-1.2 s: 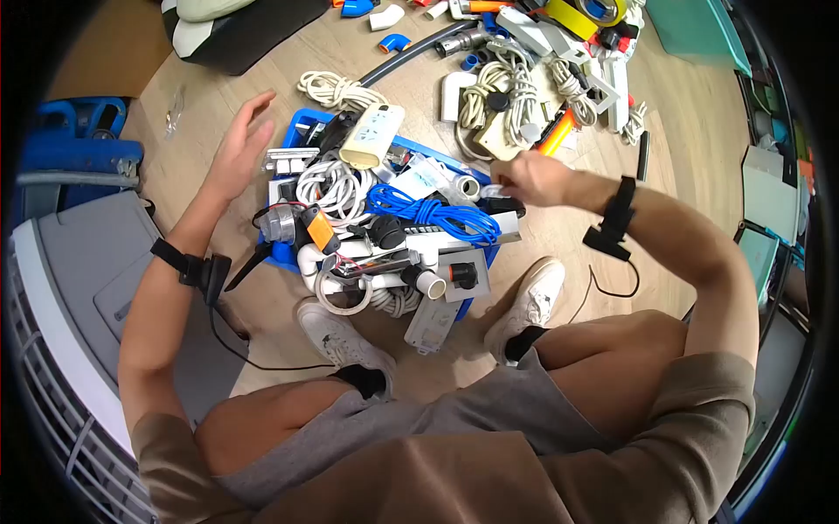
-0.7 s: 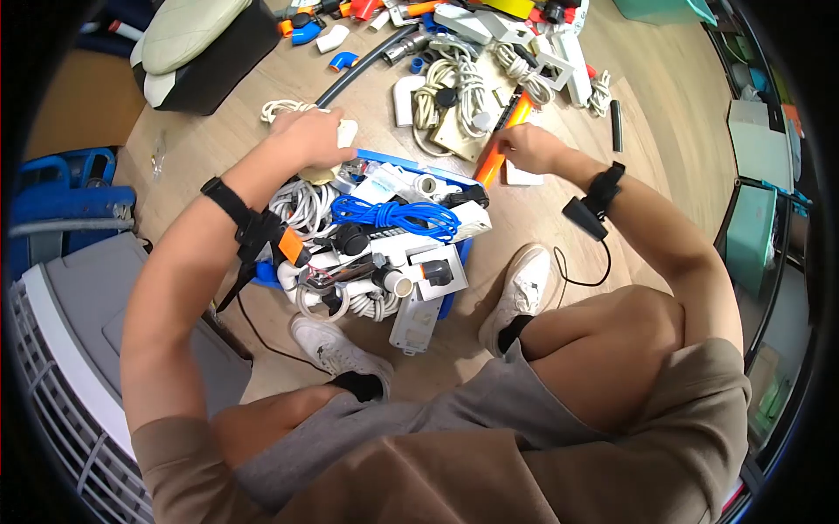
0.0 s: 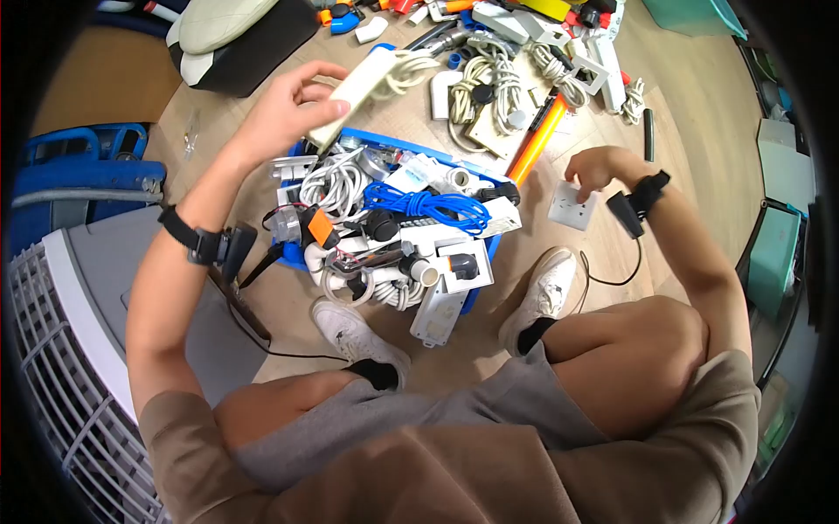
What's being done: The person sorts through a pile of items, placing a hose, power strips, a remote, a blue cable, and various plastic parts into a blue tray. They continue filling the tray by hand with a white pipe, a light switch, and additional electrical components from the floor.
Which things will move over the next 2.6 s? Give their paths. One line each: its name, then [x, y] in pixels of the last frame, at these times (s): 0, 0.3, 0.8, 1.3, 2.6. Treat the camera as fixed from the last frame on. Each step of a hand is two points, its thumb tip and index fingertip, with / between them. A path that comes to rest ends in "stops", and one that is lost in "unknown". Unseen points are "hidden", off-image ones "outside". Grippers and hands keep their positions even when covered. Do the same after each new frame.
cream power strip with coiled cord: [351, 96] [333, 146] [263, 170] [298, 180] [378, 260]
white square wall socket plate: [573, 206] [510, 227] [413, 228] [348, 216] [348, 216]
left hand: [348, 111]/[348, 85] [290, 207]/[328, 109] [171, 289]/[209, 134] [194, 309]/[233, 161] [257, 164]/[265, 173]
right hand: [582, 203]/[577, 186] [529, 226]/[514, 208] [437, 232]/[419, 213] [374, 189]/[383, 183] [533, 164]/[531, 192]

